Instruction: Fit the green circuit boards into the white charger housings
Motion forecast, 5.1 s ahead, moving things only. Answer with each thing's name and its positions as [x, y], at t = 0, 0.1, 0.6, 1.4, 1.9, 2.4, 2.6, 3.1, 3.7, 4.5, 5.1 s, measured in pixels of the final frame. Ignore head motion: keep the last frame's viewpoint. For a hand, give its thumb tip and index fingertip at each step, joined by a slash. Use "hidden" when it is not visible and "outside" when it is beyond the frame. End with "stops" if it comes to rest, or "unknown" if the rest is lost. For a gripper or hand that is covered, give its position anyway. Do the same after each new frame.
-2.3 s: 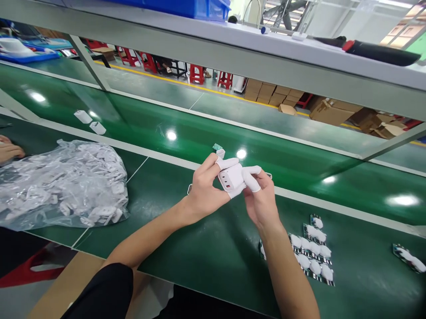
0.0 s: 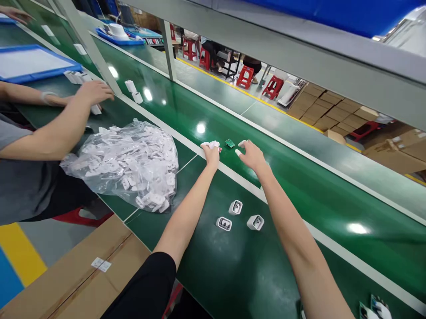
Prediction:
white charger housing: [214, 145] [213, 144] [227, 135] [316, 209] [358, 248] [341, 260] [343, 260] [354, 268] [355, 268] [345, 262] [341, 247]
green circuit board: [230, 144] [230, 144] [249, 141] [269, 194] [315, 218] [282, 225] [267, 224] [256, 224] [253, 222] [251, 215] [251, 195]
left hand: [217, 143]/[210, 143] [217, 143]/[210, 142] [238, 136]/[232, 133] [336, 235]/[315, 211] [346, 266]/[348, 242] [337, 253]/[344, 245] [346, 256]/[344, 246] [366, 275]/[347, 247] [359, 265]/[348, 249] [338, 247]/[337, 246] [328, 240]/[321, 232]
right hand: [237, 152]/[237, 148] [229, 146]/[232, 140] [251, 131]/[242, 134] [306, 231]/[321, 211] [402, 281]/outside [372, 303]/outside [345, 293]/outside [316, 278]/outside [310, 276]/[409, 310] [309, 259]/[377, 274] [305, 256]/[371, 254]

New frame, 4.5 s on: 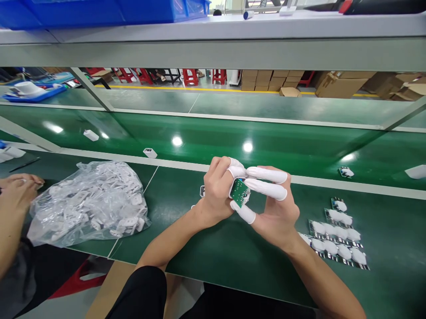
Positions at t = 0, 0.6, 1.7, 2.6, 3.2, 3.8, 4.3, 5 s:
white charger housing: [236, 187] [238, 178] [239, 180] [217, 156] [208, 154] [199, 153] stops
green circuit board: [240, 192] [237, 176] hidden hidden hidden hidden hidden hidden
white charger housing: [416, 172] [416, 172] [416, 172] [416, 172] [416, 172] [416, 172] [416, 172] [329, 159]
green circuit board: [345, 172] [345, 172] [345, 172] [345, 172] [345, 172] [345, 172] [255, 161] [356, 147]
left hand: [245, 179]/[245, 179] [253, 178]/[242, 176] [247, 184]/[241, 166] [218, 143]/[218, 152] [214, 144]/[211, 149] [208, 154]/[199, 149] [196, 141]/[183, 136] [282, 140]/[275, 135]
right hand: [236, 199]/[248, 183] [235, 198]/[246, 172] [235, 194]/[238, 187] [274, 169]/[272, 154] [265, 173]/[263, 162] [286, 147]/[284, 146] [264, 170]/[252, 163] [296, 145]/[288, 143]

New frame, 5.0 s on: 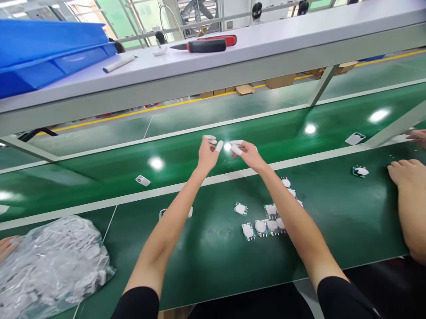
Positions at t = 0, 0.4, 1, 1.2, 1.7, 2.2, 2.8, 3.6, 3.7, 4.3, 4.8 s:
white charger housing: [242, 157] [250, 152] [238, 168] [224, 180] [220, 187] [218, 185] [218, 186] [220, 185] [222, 186] [226, 178] [229, 174]
green circuit board: [234, 150] [294, 133] [260, 160] [242, 178] [233, 191] [229, 193] [229, 192] [226, 192] [223, 190] hidden hidden
left hand: [222, 145]/[216, 142] [254, 156]/[246, 152] [233, 171]/[235, 166] [222, 182]/[231, 176] [219, 197]/[227, 181] [219, 195]/[228, 180] [219, 194]/[229, 180] [223, 195]/[231, 178] [223, 193]/[232, 178] [227, 165]/[239, 163] [228, 166]/[229, 162]
right hand: [229, 147]/[228, 146] [271, 141]/[269, 130] [257, 176]/[254, 152] [249, 195]/[247, 166] [243, 208]/[240, 178] [240, 206]/[234, 184] [242, 206]/[235, 184] [237, 204]/[231, 182] [235, 200]/[228, 179] [234, 182]/[229, 165] [230, 163]/[231, 168]

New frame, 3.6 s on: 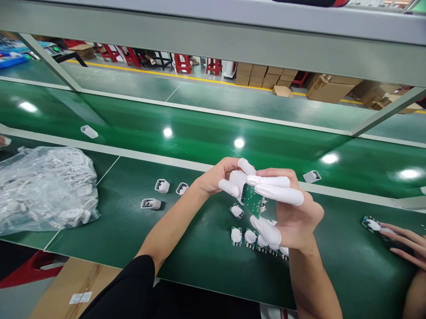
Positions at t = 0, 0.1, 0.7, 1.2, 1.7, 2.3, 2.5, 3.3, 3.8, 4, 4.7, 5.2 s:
white charger housing: [239, 183] [241, 186] [249, 179] [247, 173] [246, 172] [261, 167] [282, 158] [254, 164] [232, 169] stops
white charger housing: [162, 186] [162, 186] [162, 186] [162, 186] [162, 186] [162, 186] [162, 186] [162, 186] [162, 188] [145, 190] [181, 178] [176, 181]
left hand: [237, 196]/[248, 180] [240, 195]/[249, 179] [257, 164]/[264, 166] [247, 164]/[252, 161] [244, 164]/[245, 155] [250, 154]/[256, 161] [230, 148]/[232, 154] [259, 258]/[251, 240] [128, 257]/[130, 255] [135, 233]/[119, 216] [175, 177]/[184, 174] [166, 180]/[172, 185]
right hand: [248, 211]/[261, 188] [246, 206]/[256, 182] [250, 185]/[256, 165] [252, 162]/[249, 167] [250, 161]/[246, 169] [264, 162]/[267, 156] [274, 159]/[277, 154] [223, 184]/[223, 172] [162, 191]/[159, 183] [152, 197]/[144, 184] [189, 186]/[192, 193] [182, 190]/[193, 193]

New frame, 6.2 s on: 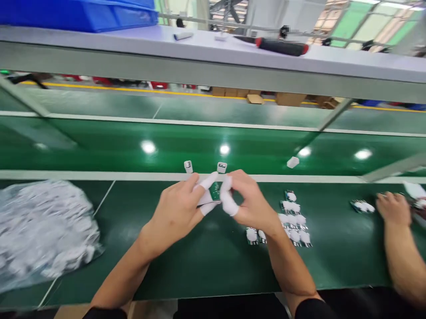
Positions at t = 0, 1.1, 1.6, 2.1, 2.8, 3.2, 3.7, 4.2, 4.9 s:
white charger housing: [205, 193] [197, 193] [195, 193] [197, 193] [201, 193] [196, 188] [211, 177] [213, 189] [208, 201]
green circuit board: [216, 191] [216, 198] [213, 199] [214, 199] [209, 192] [208, 185] hidden hidden hidden
left hand: [207, 196]/[210, 183] [214, 211]/[212, 181] [215, 207]/[213, 178] [215, 207]/[213, 180] [219, 211]/[215, 180] [217, 194]/[209, 172] [214, 184]/[207, 169] [221, 190]/[202, 183] [211, 191]/[205, 200]
right hand: [220, 196]/[228, 199] [215, 215]/[219, 187] [212, 218]/[216, 188] [215, 214]/[215, 188] [206, 216]/[212, 176] [206, 201]/[206, 183] [217, 170]/[220, 173] [208, 173]/[209, 186] [206, 191]/[206, 203]

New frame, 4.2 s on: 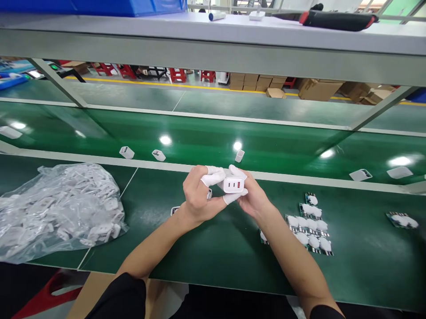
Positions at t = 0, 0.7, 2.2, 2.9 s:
white charger housing: [234, 184] [228, 196] [192, 212] [191, 215]
left hand: [241, 186]/[224, 177] [230, 186]/[226, 195] [171, 218]/[171, 201] [182, 214]/[182, 202]
right hand: [229, 168]/[228, 181] [229, 185]/[226, 198] [194, 216]/[195, 213] [193, 214]/[189, 207]

